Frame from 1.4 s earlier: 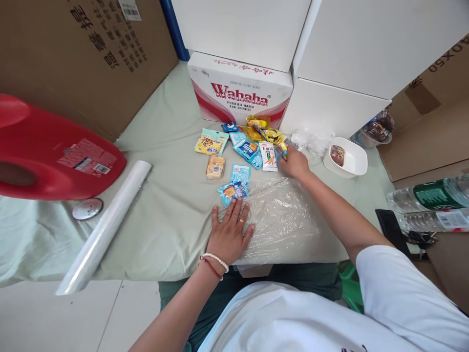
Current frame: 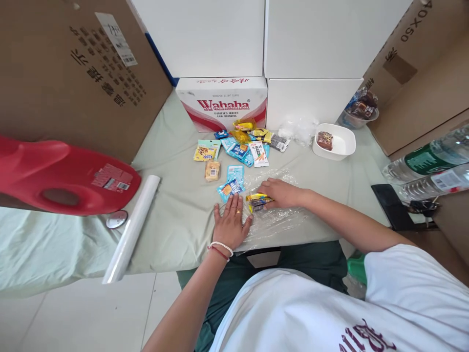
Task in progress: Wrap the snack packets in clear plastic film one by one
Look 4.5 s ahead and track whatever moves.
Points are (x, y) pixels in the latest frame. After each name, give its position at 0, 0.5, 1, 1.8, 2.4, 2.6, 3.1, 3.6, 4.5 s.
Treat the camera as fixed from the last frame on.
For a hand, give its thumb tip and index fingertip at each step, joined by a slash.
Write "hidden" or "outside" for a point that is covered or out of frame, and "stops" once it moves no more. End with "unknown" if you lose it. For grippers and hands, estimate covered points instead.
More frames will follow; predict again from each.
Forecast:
clear plastic film sheet: (273, 213) (273, 213) (273, 213) (266, 206) (261, 190) (260, 194) (259, 204) (272, 199) (259, 202)
left hand: (250, 216)/(242, 198) (250, 216)/(241, 197) (243, 214)/(243, 198) (242, 247)/(245, 224) (237, 200)/(235, 207) (237, 201)/(234, 204) (233, 204)/(233, 203) (267, 211)/(270, 199) (244, 223)/(254, 221)
right hand: (265, 209)/(258, 196) (266, 211)/(258, 199) (273, 214)/(266, 198) (293, 210)/(290, 214) (269, 176)/(268, 169) (255, 182)/(255, 175) (273, 217)/(256, 212) (286, 203)/(281, 194) (253, 215)/(254, 195)

